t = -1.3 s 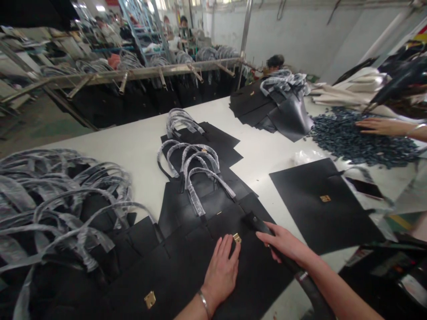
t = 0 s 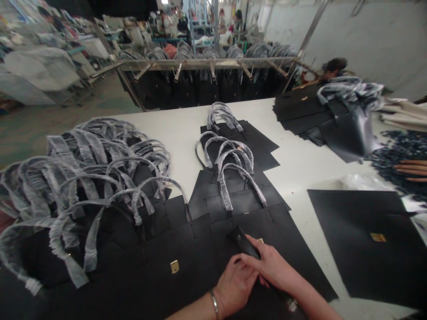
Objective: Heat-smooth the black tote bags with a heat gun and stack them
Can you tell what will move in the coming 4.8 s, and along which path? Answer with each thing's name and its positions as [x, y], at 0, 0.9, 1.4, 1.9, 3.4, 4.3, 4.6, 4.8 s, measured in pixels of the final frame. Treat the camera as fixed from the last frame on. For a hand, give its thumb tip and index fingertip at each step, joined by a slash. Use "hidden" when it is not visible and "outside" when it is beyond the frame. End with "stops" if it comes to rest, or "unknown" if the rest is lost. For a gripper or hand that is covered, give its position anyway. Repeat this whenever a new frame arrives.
black handheld heat gun: [264, 268] [322, 289] outside outside [367, 318] [359, 319] [366, 310] outside
black tote bag with gold clasp: [267, 267] [268, 276] hidden hidden [209, 238] stops
left hand: [256, 281]/[262, 274] [234, 231]/[226, 221] unknown
right hand: [245, 255]/[245, 237] [310, 284]/[310, 260] [341, 305]/[334, 286] [332, 285]/[321, 278] [334, 269]/[326, 262] [329, 272]/[320, 263] [337, 265]/[332, 254] [338, 291]/[328, 274]

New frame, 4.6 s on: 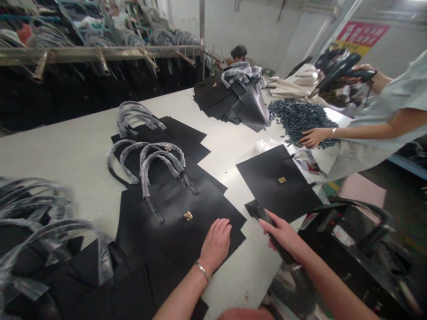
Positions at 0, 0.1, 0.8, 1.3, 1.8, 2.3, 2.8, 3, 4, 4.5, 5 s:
black handheld heat gun: [279, 242] [277, 255] [286, 263] [288, 270] [279, 260] [269, 250] [273, 271] [273, 271] [248, 229] [237, 225] [243, 229]
black tote bag with gold clasp: [189, 229] [189, 229] [189, 229] [189, 229] [189, 229] [189, 229] [189, 229] [188, 232] [203, 250] [201, 252] [205, 250]
left hand: [227, 234]/[232, 226] [227, 232]/[228, 222] [233, 225]/[236, 221] [244, 225]/[243, 221] [234, 212]/[238, 213] [232, 234]/[236, 224] [230, 229]/[236, 222] [230, 229]/[236, 222] [217, 231]/[208, 210] [222, 239]/[213, 216] [222, 239]/[214, 217]
right hand: [258, 221]/[257, 211] [261, 241]/[258, 229] [272, 245]/[273, 233] [278, 255]/[278, 242] unknown

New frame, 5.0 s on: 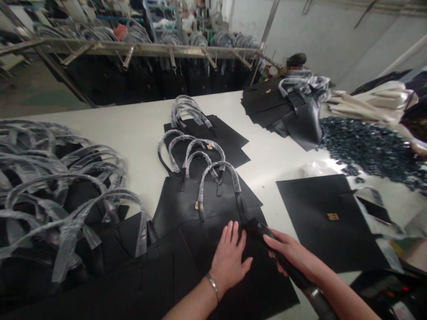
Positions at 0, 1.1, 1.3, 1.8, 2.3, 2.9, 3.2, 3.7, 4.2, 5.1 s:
black handheld heat gun: [284, 260] [297, 252] [287, 260] [283, 258] [267, 266] [255, 261] [252, 272] [237, 272] [243, 255] [237, 281]
black tote bag with gold clasp: [237, 268] [237, 268] [237, 268] [238, 268] [248, 270] [247, 271] [249, 269] [246, 268] [249, 270] [255, 275]
left hand: [251, 258]/[246, 231] [252, 257]/[246, 231] [252, 257]/[246, 231] [256, 257]/[248, 230] [262, 271]/[263, 255] [247, 279]/[248, 256] [247, 279]/[248, 262] [249, 280]/[249, 258] unknown
right hand: [261, 231]/[256, 227] [273, 224]/[267, 219] [263, 232]/[257, 224] [265, 231]/[261, 222] [246, 244]/[243, 231] [235, 240]/[233, 230] [231, 250]/[229, 235] [218, 262]/[217, 242] [223, 240]/[224, 222] [221, 269]/[220, 247]

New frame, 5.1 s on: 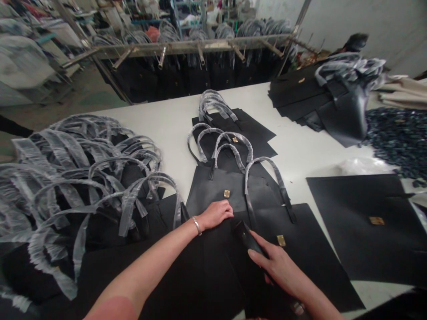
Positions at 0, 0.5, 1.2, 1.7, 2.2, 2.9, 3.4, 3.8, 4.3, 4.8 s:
black handheld heat gun: [266, 263] [268, 265] [283, 250] [367, 287] [322, 281] [297, 263] [256, 259] [253, 259] [309, 257] [316, 308]
black tote bag with gold clasp: [287, 260] [287, 258] [302, 263] outside [249, 256] [250, 255] [249, 246] [247, 244] [244, 264] [248, 270]
left hand: [233, 213]/[230, 217] [233, 223]/[230, 214] [243, 231]/[236, 215] [334, 223]/[306, 197] [256, 251]/[264, 238] [263, 253]/[265, 238] [264, 263]/[269, 247] [264, 261]/[267, 243] [244, 236]/[249, 228] [219, 215]/[215, 216]
right hand: [251, 250]/[248, 232] [254, 252]/[250, 233] [272, 238]/[267, 217] [360, 257]/[350, 236] [307, 252]/[298, 237] [279, 239]/[274, 226] [240, 247]/[237, 230] [235, 247]/[234, 229] [287, 230]/[283, 213] [309, 296]/[301, 269]

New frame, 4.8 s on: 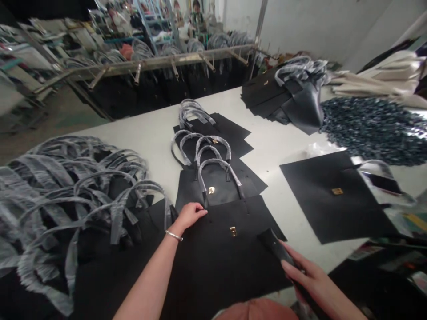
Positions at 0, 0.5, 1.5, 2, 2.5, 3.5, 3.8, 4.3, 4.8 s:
black handheld heat gun: [290, 268] [246, 254] [240, 239] [328, 266] [323, 282] [308, 262] [307, 261] [288, 265] [285, 253]
black tote bag with gold clasp: [234, 251] [240, 251] [233, 251] [229, 245] [206, 247] [162, 251] stops
left hand: [206, 210]/[203, 212] [210, 218]/[209, 215] [207, 215]/[209, 215] [199, 215]/[194, 199] unknown
right hand: [282, 259]/[279, 242] [229, 246]/[223, 231] [229, 230]/[228, 215] [312, 244]/[309, 229] [304, 251]/[298, 242] [297, 244]/[298, 233] [298, 245]/[298, 233] [272, 241]/[268, 232] [269, 225]/[265, 220]

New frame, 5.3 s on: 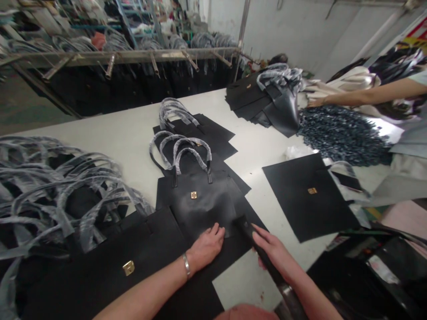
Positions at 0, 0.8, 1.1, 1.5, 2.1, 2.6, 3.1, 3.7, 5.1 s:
black handheld heat gun: [267, 260] [301, 271] [309, 265] [301, 271] [302, 275] [301, 260] [306, 245] [289, 210] [276, 190]
black tote bag with gold clasp: [198, 210] [198, 210] [198, 210] [198, 210] [198, 210] [203, 213] [230, 233] [228, 221] [222, 211]
left hand: [218, 241]/[223, 236] [218, 238]/[225, 230] [218, 238]/[225, 230] [222, 240]/[229, 232] [222, 240]/[230, 232] [222, 240]/[230, 233] [265, 262]/[269, 247] [252, 244]/[254, 223] [246, 231]/[251, 221]
right hand: [257, 228]/[256, 221] [286, 242]/[280, 238] [296, 236]/[293, 229] [289, 242]/[284, 242] [289, 240]/[283, 239] [289, 228]/[285, 224] [291, 230]/[291, 218] [266, 192]/[266, 195] [253, 175]/[255, 180]

